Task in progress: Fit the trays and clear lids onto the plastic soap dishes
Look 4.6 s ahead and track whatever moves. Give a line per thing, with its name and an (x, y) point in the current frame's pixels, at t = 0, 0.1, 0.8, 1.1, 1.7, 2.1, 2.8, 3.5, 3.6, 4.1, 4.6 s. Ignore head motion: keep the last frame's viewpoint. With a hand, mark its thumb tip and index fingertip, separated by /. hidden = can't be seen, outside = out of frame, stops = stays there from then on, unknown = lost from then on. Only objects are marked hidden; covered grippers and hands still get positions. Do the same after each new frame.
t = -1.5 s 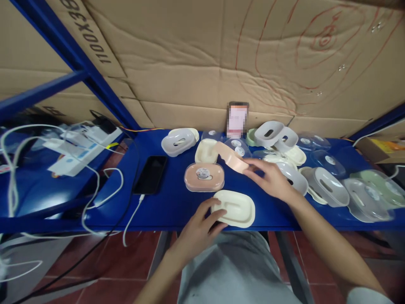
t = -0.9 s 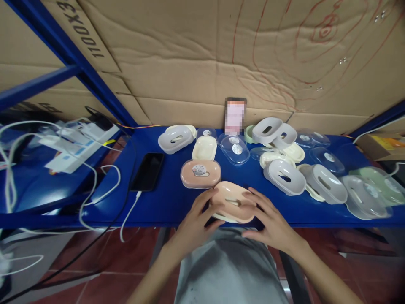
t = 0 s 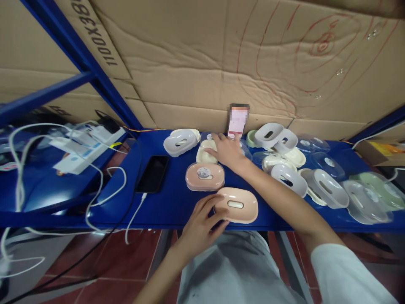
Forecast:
pink slotted soap tray: (237, 204) (237, 205) (235, 205) (233, 206) (232, 208) (229, 207) (230, 207) (186, 204) (179, 202) (177, 193) (177, 193)
clear lid with sticker: (209, 137) (213, 144) (237, 200) (233, 203) (231, 205) (229, 205) (230, 204) (186, 202) (179, 200) (176, 190) (176, 190)
pink lidded soap dish: (205, 177) (205, 177) (205, 177) (205, 177) (205, 177) (205, 177) (205, 177) (186, 173) (181, 170) (181, 164) (181, 164)
cream soap dish base: (206, 153) (206, 153) (206, 153) (206, 153) (206, 153) (206, 153) (206, 153) (206, 153) (206, 153) (221, 175) (228, 199)
left hand: (224, 219)/(229, 215) (224, 220)/(228, 215) (222, 218)/(214, 189) (220, 219)/(221, 194) (218, 219)/(222, 195) (219, 220)/(220, 197) (222, 221)/(221, 196) (179, 222)/(170, 201) (175, 219)/(167, 202) (182, 216)/(187, 204) (219, 217)/(224, 212)
right hand: (207, 147)/(213, 136) (198, 145)/(209, 133) (250, 226)/(244, 199) (244, 228)/(231, 207) (240, 227)/(227, 209) (232, 227)/(223, 211) (232, 227)/(230, 198) (208, 177)/(202, 164) (207, 169)/(199, 160) (229, 193)/(227, 184) (198, 147)/(190, 144)

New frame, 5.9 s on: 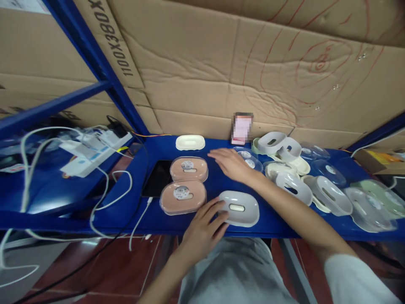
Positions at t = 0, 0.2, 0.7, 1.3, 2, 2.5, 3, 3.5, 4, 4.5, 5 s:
grey slotted soap tray: (238, 208) (238, 209) (236, 208) (237, 209) (237, 206) (218, 159) stops
clear lid with sticker: (249, 161) (249, 161) (245, 162) (238, 191) (238, 204) (218, 157) stops
cream soap dish base: (190, 143) (190, 143) (190, 143) (190, 143) (190, 143) (190, 143) (191, 137) (232, 207) (233, 209) (236, 214) (236, 212)
clear lid with sticker: hidden hidden (242, 157) (242, 157) (242, 157) (242, 157) (242, 157) (242, 157) (248, 171) (252, 199) (242, 207)
left hand: (225, 223)/(230, 216) (225, 224)/(230, 217) (224, 224)/(229, 218) (223, 221)/(223, 200) (223, 220)/(226, 202) (223, 221)/(227, 210) (222, 222)/(228, 211) (224, 225)/(232, 216) (223, 224)/(228, 220) (224, 224)/(228, 215) (226, 224)/(229, 206)
right hand: (218, 163)/(208, 158) (200, 150)/(195, 146) (243, 175)/(243, 156) (246, 205)/(239, 190) (243, 225)/(235, 210) (218, 153)/(215, 151) (197, 144)/(198, 141) (245, 222)/(242, 218) (242, 182)/(241, 172) (261, 208)/(253, 193) (245, 230)/(237, 210)

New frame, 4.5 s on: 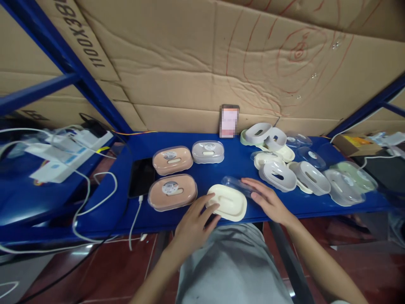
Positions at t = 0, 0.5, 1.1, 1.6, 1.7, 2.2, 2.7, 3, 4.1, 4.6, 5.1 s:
cream soap dish base: (227, 203) (226, 201) (228, 201) (219, 196) (220, 196) (221, 206) (223, 203) (224, 201) (224, 199) (220, 201) hidden
clear lid with sticker: (238, 186) (229, 194) (235, 173) (240, 168) (240, 168) (240, 168) (240, 168) (242, 172) (235, 185) (223, 197) (223, 200)
grey slotted soap tray: (278, 176) (278, 176) (278, 176) (267, 191) (256, 197) (241, 195) (222, 200) (225, 200) (224, 198) (223, 201) (223, 202)
left hand: (216, 214)/(218, 205) (218, 214)/(219, 196) (217, 214)/(220, 205) (211, 210)/(213, 208) (211, 212)/(214, 210) (219, 216)/(219, 211) (218, 218)/(223, 203) (215, 218)/(214, 193) (215, 215)/(207, 188) (214, 217)/(207, 188) (214, 217)/(210, 189)
right hand: (250, 195)/(241, 182) (236, 217)/(227, 199) (244, 191)/(237, 174) (271, 209)/(262, 197) (264, 216)/(252, 204) (249, 214)/(240, 206) (238, 212)/(225, 202) (247, 185)/(243, 172) (248, 199)/(242, 182) (237, 218)/(227, 204) (238, 218)/(225, 205)

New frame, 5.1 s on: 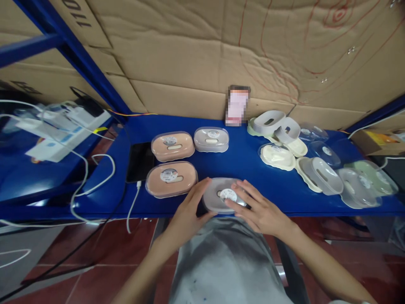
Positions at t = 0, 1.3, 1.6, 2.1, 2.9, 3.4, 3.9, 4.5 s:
pink slotted soap tray: (171, 179) (171, 179) (173, 177) (176, 152) (181, 148) stops
clear lid with sticker: (171, 177) (171, 177) (173, 175) (175, 149) (180, 144) stops
clear lid with sticker: (225, 194) (225, 192) (218, 162) (214, 143) stops
grey slotted soap tray: (224, 196) (225, 193) (217, 166) (214, 146) stops
cream soap dish base: (278, 157) (278, 157) (278, 157) (278, 157) (279, 159) (247, 198) (229, 185) (223, 193)
clear lid with sticker: (274, 155) (274, 155) (274, 155) (274, 152) (249, 159) stops
grey slotted soap tray: (287, 130) (287, 130) (287, 130) (287, 130) (287, 130) (287, 130) (283, 131) (228, 179)
left hand: (213, 209)/(211, 180) (213, 212)/(213, 186) (189, 193)/(186, 169) (192, 169)/(191, 148) (227, 197)/(233, 179) (231, 211)/(239, 200) (221, 200)/(221, 191) (218, 197)/(222, 189)
right hand: (239, 212)/(226, 199) (236, 208)/(225, 196) (230, 180)/(218, 166) (252, 163)/(253, 143) (268, 177)/(269, 162) (263, 191)/(252, 182) (276, 145)/(280, 137) (245, 195)/(239, 179)

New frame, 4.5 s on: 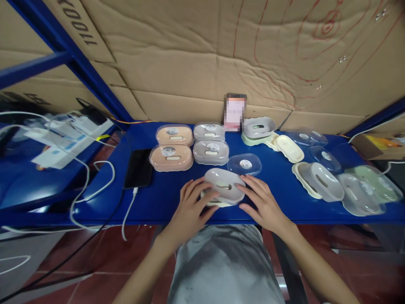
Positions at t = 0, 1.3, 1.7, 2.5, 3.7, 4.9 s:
cream soap dish base: (220, 199) (225, 192) hidden hidden hidden hidden
clear lid with sticker: (244, 165) (257, 173) (226, 189) (224, 187) (178, 116) (179, 116)
grey slotted soap tray: (225, 185) (224, 191) (225, 192) (224, 191) (178, 121) (179, 120)
grey slotted soap tray: (325, 182) (325, 182) (325, 182) (325, 182) (325, 182) (228, 185)
cream soap dish base: (306, 182) (306, 182) (306, 182) (306, 182) (306, 182) (292, 180)
left hand: (215, 204)/(219, 196) (214, 206)/(221, 189) (216, 209)/(217, 185) (213, 203)/(214, 183) (177, 128)/(163, 108) (218, 204)/(225, 193)
right hand: (242, 202)/(236, 186) (258, 186)/(259, 171) (237, 208)/(229, 192) (237, 209)/(233, 190) (252, 194)/(247, 180) (295, 189)/(294, 179)

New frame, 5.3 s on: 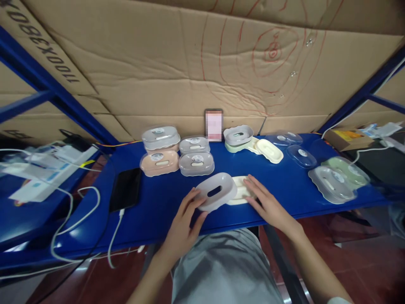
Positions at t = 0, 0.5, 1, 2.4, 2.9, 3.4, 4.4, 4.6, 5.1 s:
grey slotted soap tray: (215, 192) (221, 198) (219, 201) (218, 202) (219, 204) (220, 203) (158, 156) stops
cream soap dish base: (239, 190) (220, 216) (219, 202) (218, 202) (219, 204) hidden hidden hidden hidden
clear lid with sticker: (302, 155) (302, 155) (302, 155) (282, 171) (246, 186) (218, 200) (157, 153) (154, 151) (154, 151)
cream soap dish base: (269, 151) (269, 151) (269, 151) (269, 151) (269, 151) (269, 151) (269, 151) (258, 155) (224, 190)
left hand: (202, 212)/(207, 198) (213, 223)/(214, 207) (213, 220)/(216, 209) (211, 218)/(211, 208) (210, 220)/(202, 191) (212, 220)/(203, 191) (155, 165)/(144, 147) (153, 166)/(139, 145) (219, 217)/(224, 196)
right hand: (247, 199)/(243, 180) (234, 210)/(227, 198) (229, 216)/(223, 204) (276, 175)/(283, 168) (254, 199)/(252, 182) (230, 219)/(222, 199) (237, 206)/(231, 187) (252, 181)/(249, 166) (238, 189)/(227, 179)

